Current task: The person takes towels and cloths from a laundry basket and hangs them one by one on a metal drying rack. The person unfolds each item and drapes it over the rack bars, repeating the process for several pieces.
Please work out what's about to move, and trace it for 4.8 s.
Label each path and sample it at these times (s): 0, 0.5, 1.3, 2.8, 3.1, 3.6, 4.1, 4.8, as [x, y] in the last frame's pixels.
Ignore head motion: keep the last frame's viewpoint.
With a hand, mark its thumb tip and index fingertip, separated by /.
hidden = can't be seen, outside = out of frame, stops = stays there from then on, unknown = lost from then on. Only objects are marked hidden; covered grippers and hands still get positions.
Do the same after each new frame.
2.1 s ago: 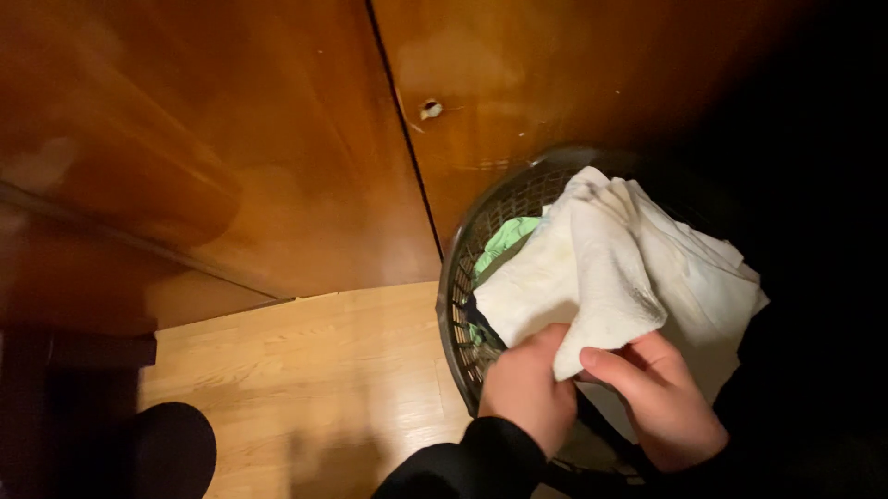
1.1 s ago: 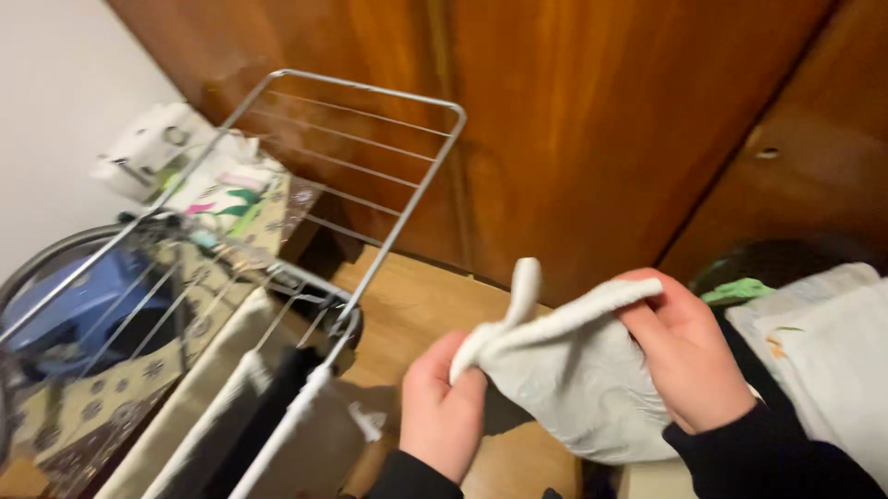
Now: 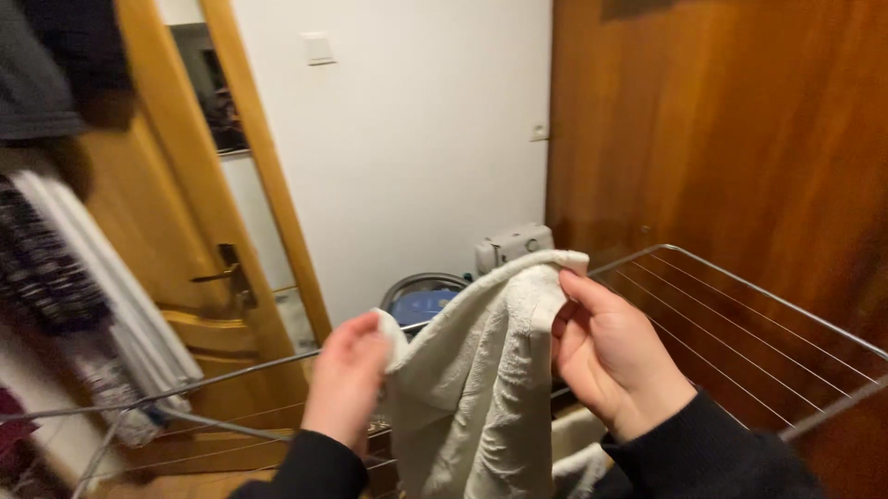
cream terry towel: [479, 381] [439, 409] [423, 490] outside outside outside [388, 472] [402, 427]
left hand: [387, 339]/[383, 318] [397, 437]/[400, 401] [387, 462]/[400, 468] outside outside [386, 484]/[383, 455] outside/[331, 484] outside/[306, 485]
right hand: [563, 275]/[549, 266] [466, 334]/[458, 333] outside outside outside outside [439, 408]/[436, 401] [443, 343]/[430, 334]

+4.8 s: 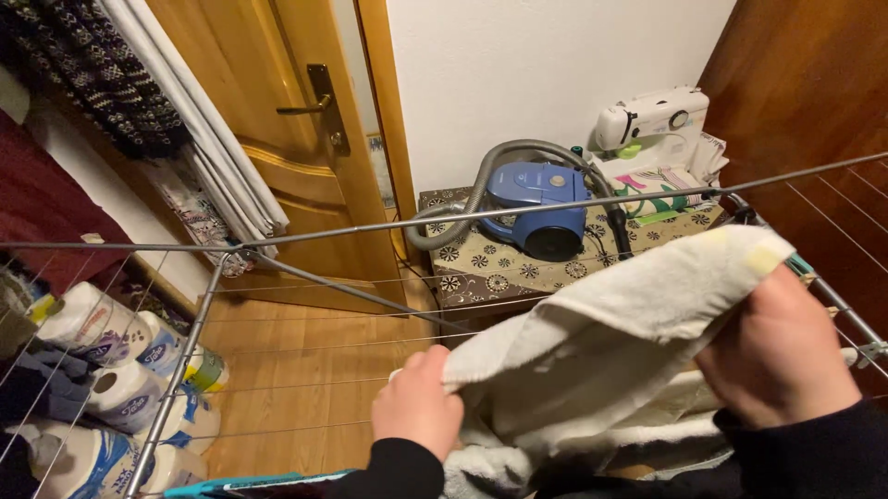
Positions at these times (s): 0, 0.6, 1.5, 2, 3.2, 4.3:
cream terry towel: [597, 353] [614, 359] [500, 333] [476, 338] [491, 417] [531, 430]
left hand: [440, 398]/[444, 379] [460, 454]/[433, 434] [357, 289]/[368, 282] [384, 271]/[384, 265] [369, 412]/[368, 421] [380, 441]/[380, 426]
right hand: [703, 259]/[675, 240] [712, 309]/[703, 253] [671, 290]/[672, 265] [556, 419]/[531, 378] [591, 396]/[578, 377] [682, 377]/[683, 384]

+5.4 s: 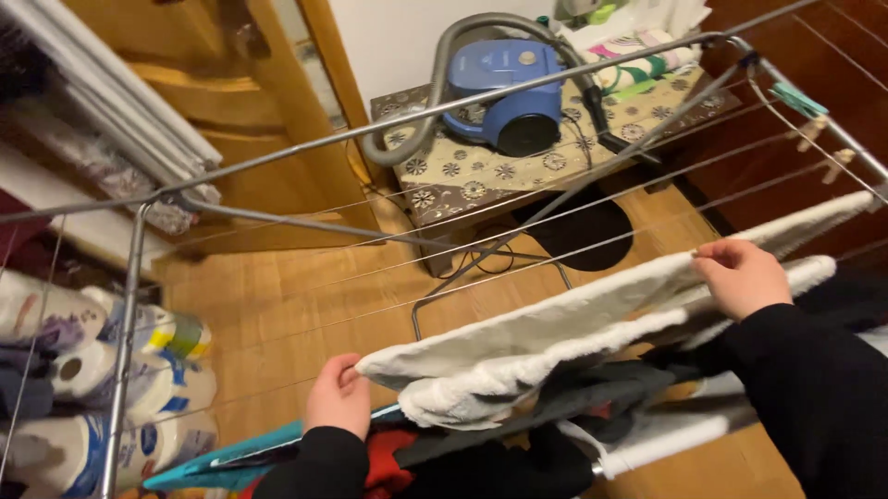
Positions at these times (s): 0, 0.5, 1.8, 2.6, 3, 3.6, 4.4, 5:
cream terry towel: [534, 326] [507, 298] stops
left hand: [358, 383]/[362, 363] [476, 362]/[471, 334] outside outside outside outside outside outside
right hand: [699, 263]/[698, 259] [842, 326]/[825, 323] outside outside outside outside outside outside

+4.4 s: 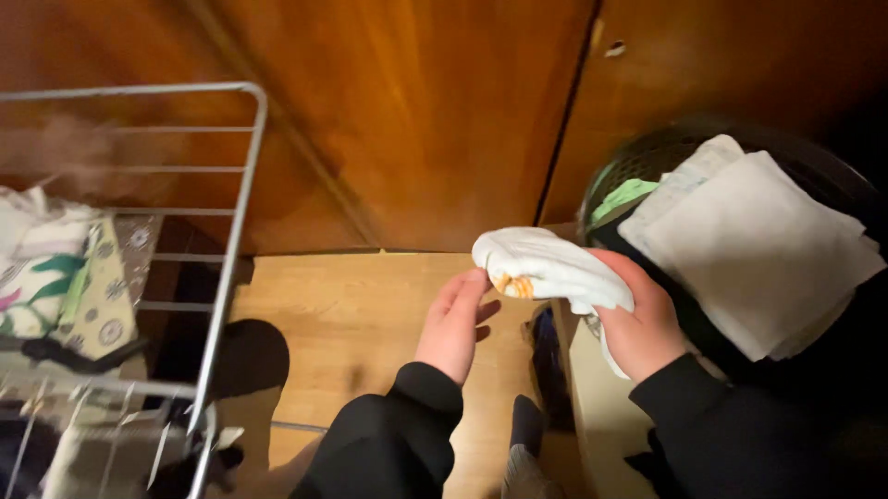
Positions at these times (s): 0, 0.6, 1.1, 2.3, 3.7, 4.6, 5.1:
white cloth with orange flower embroidery: [552, 273] outside outside hidden hidden hidden hidden
left hand: [480, 273]/[488, 272] [322, 494]/[323, 474] outside unknown
right hand: [593, 297]/[588, 255] [404, 454]/[377, 402] outside/[236, 490] outside unknown

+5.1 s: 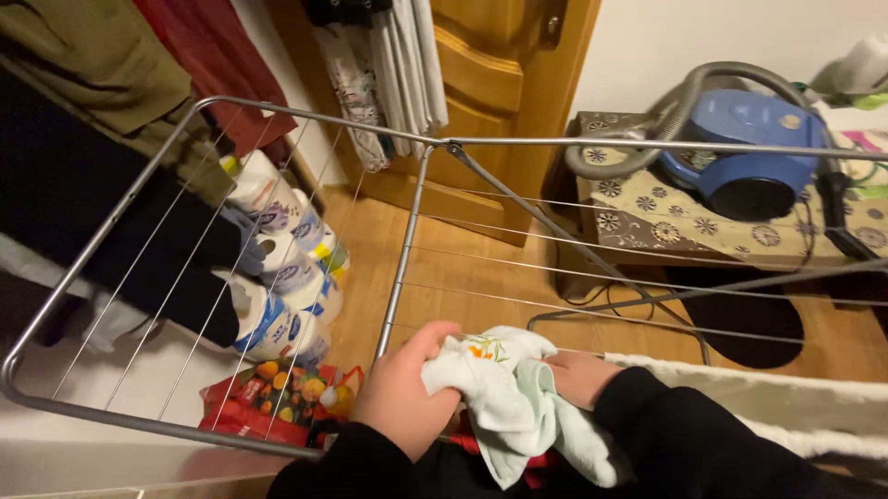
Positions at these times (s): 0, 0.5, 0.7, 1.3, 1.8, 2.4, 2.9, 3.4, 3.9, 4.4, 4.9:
white cloth with orange flower embroidery: [511, 395] [506, 371] [521, 358] [541, 346] [541, 338] [587, 349] [587, 351] [554, 317] [571, 316] [571, 251] [538, 278]
left hand: [448, 386]/[460, 333] [453, 321]/[455, 304] [460, 307]/[463, 294] [513, 322]/[515, 306] [546, 315]/[536, 305] [557, 457]/[540, 396] [502, 348]/[499, 353] [402, 244]/[414, 234] [461, 323]/[446, 226] [424, 174]/[399, 152] [475, 198]/[477, 198]
right hand: [533, 369]/[532, 372] [559, 366]/[550, 358] [595, 425]/[580, 405] [504, 378]/[527, 394] [578, 345]/[580, 322] [646, 317]/[637, 309] [641, 352]/[629, 336] [691, 358]/[697, 350] [775, 317]/[795, 333] [830, 220]/[722, 205] [596, 330]/[593, 314]

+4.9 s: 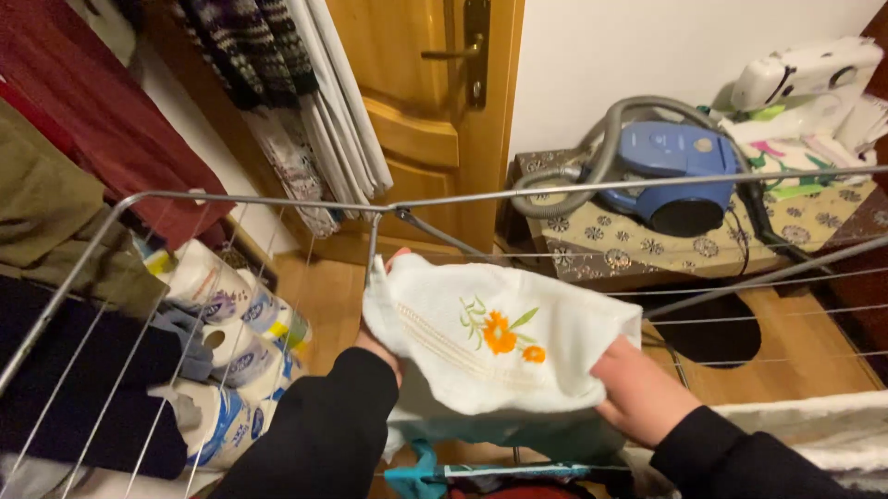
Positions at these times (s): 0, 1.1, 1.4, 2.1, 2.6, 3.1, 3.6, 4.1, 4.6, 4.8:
white cloth with orange flower embroidery: [502, 347] [497, 420] [514, 421] [507, 432] [538, 427] [546, 430] [545, 411] [529, 410] [533, 427] [537, 422]
left hand: [424, 279]/[426, 273] [422, 396]/[411, 400] [418, 398]/[409, 402] [396, 442]/[380, 401] [404, 427]/[382, 391] [392, 427]/[393, 420] [394, 397]/[391, 377] [365, 389]/[378, 388] [377, 392]/[385, 396] [383, 401]/[385, 387]
right hand: [570, 389]/[564, 371] [562, 406]/[574, 414] [574, 401]/[592, 410] [614, 440]/[645, 462] [683, 412]/[687, 421] [709, 397]/[708, 399] [709, 382]/[708, 385] [690, 375]/[699, 393] [713, 397]/[720, 401] [735, 410]/[734, 426]

